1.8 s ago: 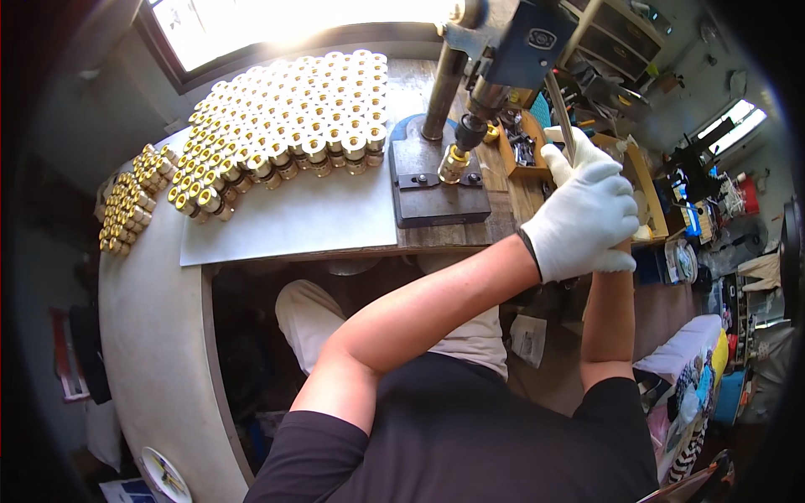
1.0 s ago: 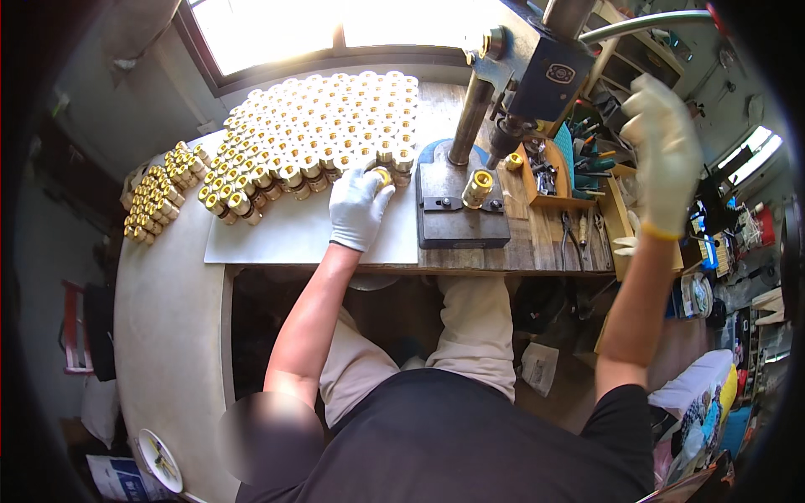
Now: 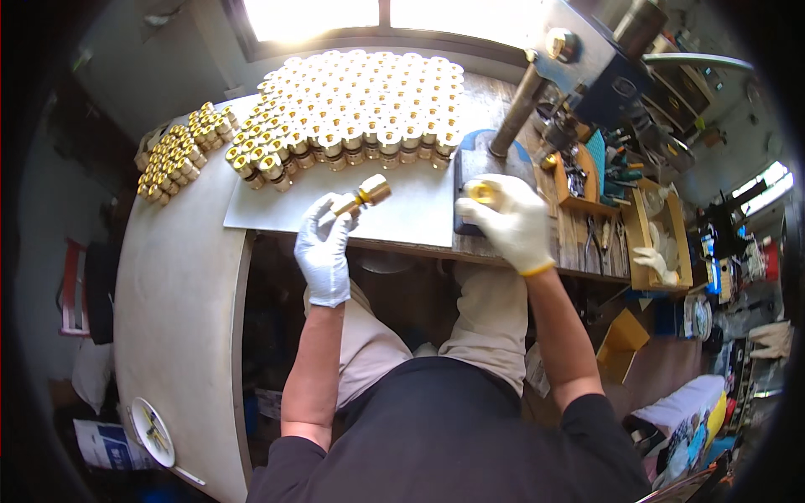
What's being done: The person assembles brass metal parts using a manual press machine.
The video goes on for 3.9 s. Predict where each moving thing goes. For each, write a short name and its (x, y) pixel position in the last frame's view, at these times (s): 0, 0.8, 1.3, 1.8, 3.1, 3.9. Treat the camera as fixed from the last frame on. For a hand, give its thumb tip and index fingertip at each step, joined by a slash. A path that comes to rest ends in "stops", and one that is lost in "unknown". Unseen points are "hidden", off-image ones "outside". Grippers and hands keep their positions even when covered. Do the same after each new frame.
brass fitting: (482, 195) (384, 207) stops
brass fitting: (360, 199) (487, 184) (514, 181) (514, 181) (514, 181) (521, 180)
metal press lever with red grip: (699, 59) hidden hidden hidden (663, 162) (700, 56)
left hand: (345, 216)/(331, 196) (476, 187)/(466, 165) (495, 228)/(481, 183) (459, 329)/(460, 303) (436, 236)/(433, 214) (323, 176)/(309, 161)
right hand: (467, 202)/(478, 183) (462, 296)/(468, 274) (555, 256)/(561, 237) unknown

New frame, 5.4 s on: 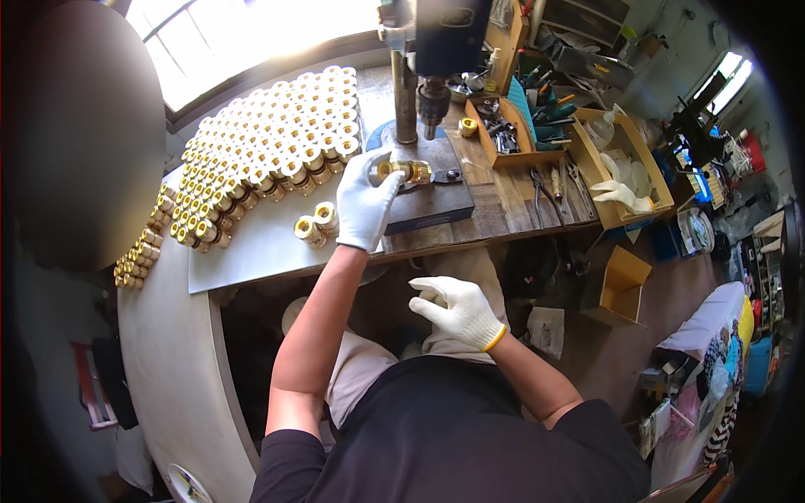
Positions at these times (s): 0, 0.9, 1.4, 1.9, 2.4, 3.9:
brass fitting: (402, 172) (419, 165) (419, 165) (419, 165) (419, 165) (335, 237)
brass fitting: hidden hidden hidden hidden (262, 188) (269, 236)
metal press lever with red grip: hidden outside (536, 81) (528, 101) outside outside
left hand: (400, 175)/(387, 154) (419, 328)/(415, 308) (631, 255)/(648, 195) (577, 276)/(591, 216) (273, 192)/(261, 177) (262, 255)/(247, 243)

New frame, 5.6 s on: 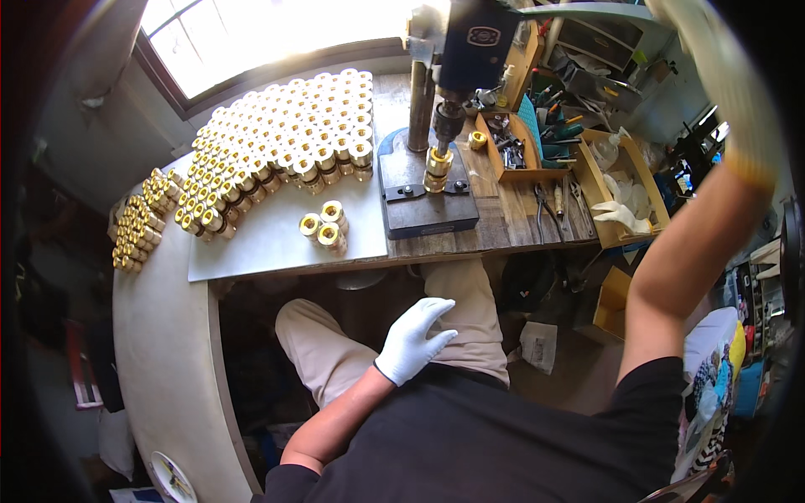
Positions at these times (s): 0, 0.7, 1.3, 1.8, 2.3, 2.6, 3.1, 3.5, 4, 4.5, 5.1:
brass fitting: (312, 229) (312, 229) (312, 229) (312, 229) (312, 229) (312, 229) (312, 229) (273, 255) (237, 282) hidden hidden
brass fitting: (333, 215) (333, 215) (333, 215) (333, 215) (333, 215) (333, 215) (333, 215) (348, 205) hidden hidden hidden
brass fitting: (436, 170) (436, 170) (436, 170) (457, 170) (455, 165) (420, 207) (359, 223) (370, 217) (264, 285) (177, 204) (174, 212)
metal press lever with red grip: hidden (547, 109) (607, 72) (598, 26) outside stops
left hand: (456, 335)/(454, 302) (627, 234)/(607, 196) (419, 320)/(412, 290) (369, 337)/(363, 319) (402, 343)/(398, 324) (392, 346)/(388, 328) (366, 301)/(356, 279) (379, 240)/(368, 201) (279, 291)/(258, 273) (183, 204)/(172, 205) (185, 215)/(162, 208)

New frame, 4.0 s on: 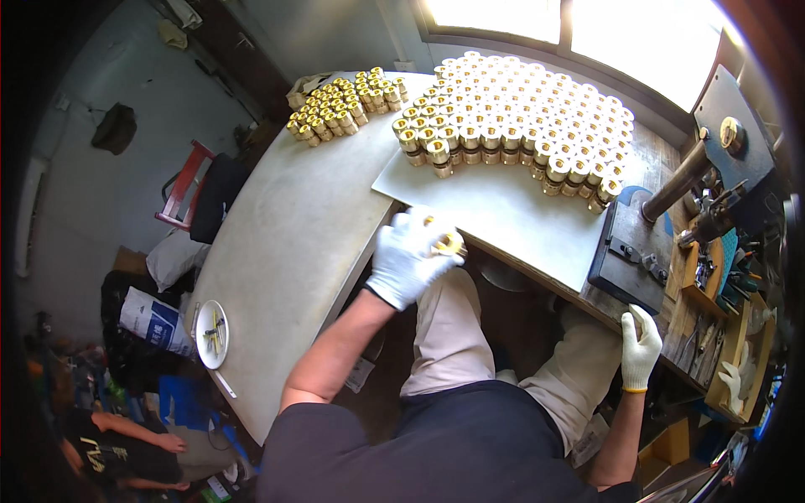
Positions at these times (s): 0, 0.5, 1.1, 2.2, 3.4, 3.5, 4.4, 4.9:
brass fitting: (449, 245) (380, 116) (373, 121) hidden hidden hidden hidden hidden
brass fitting: hidden hidden hidden (443, 154) (618, 233) (626, 236) (651, 248) (651, 248)
left hand: (459, 259)/(450, 231) (388, 119)/(374, 114) (384, 129)/(363, 110) (456, 144)/(455, 133) (615, 234)/(613, 212) (627, 237)/(628, 212) (534, 354)/(545, 337) (692, 422)/(733, 389)

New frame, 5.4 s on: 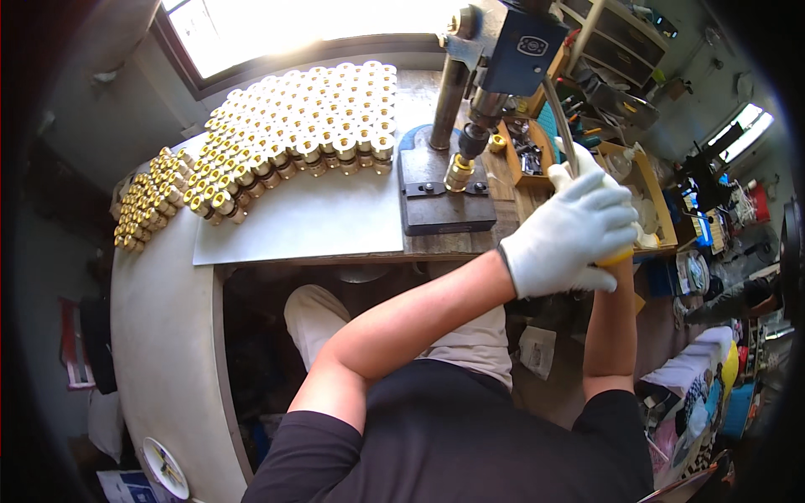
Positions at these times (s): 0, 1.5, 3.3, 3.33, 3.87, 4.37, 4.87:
brass fitting: (459, 172) (471, 178) (334, 219) stops
brass fitting: hidden (337, 189) (455, 171) stops
metal press lever with red grip: (561, 126) outside (613, 21) (612, 22) (577, 116) (574, 132) (647, 1)
left hand: (605, 288)/(628, 239) (338, 207)/(320, 190) (444, 310)/(443, 281) (445, 311)/(443, 281) (651, 284)/(668, 233) (529, 281)/(544, 221) (324, 159)/(314, 143)
right hand: (554, 168)/(564, 142) (455, 181)/(468, 167) unknown

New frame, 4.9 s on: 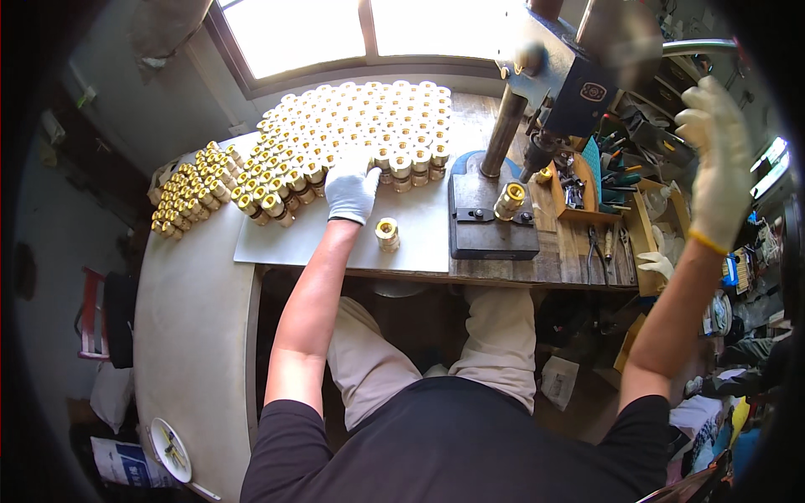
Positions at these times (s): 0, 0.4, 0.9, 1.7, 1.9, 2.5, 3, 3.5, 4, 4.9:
brass fitting: (509, 201) (514, 197) (494, 221) (422, 224) (411, 224) stops
brass fitting: hidden (362, 188) (363, 193) (467, 208) (490, 201) (516, 200) stops
brass fitting: hidden hidden hidden hidden hidden hidden hidden hidden (402, 163) (391, 190)
metal press lever with red grip: (698, 45) (698, 45) (698, 45) hidden hidden hidden (659, 142) (618, 164) (672, 127) (675, 39)
left hand: (378, 173)/(370, 156) (359, 194)/(349, 175) (355, 206)/(342, 190) (452, 217)/(444, 195) (479, 206)/(472, 183) (474, 315)/(473, 283) (499, 346)/(505, 321) (657, 315)/(667, 271) (418, 177)/(405, 153) (377, 200)/(372, 183)
right hand: (710, 109)/(704, 82) (505, 202)/(525, 185) (492, 223)/(505, 203) (460, 306)/(466, 277) (482, 311)/(487, 286) (687, 210)/(692, 188) (698, 204)/(703, 177) (611, 224)/(617, 194) (727, 188)/(742, 166) (506, 199)/(520, 188)

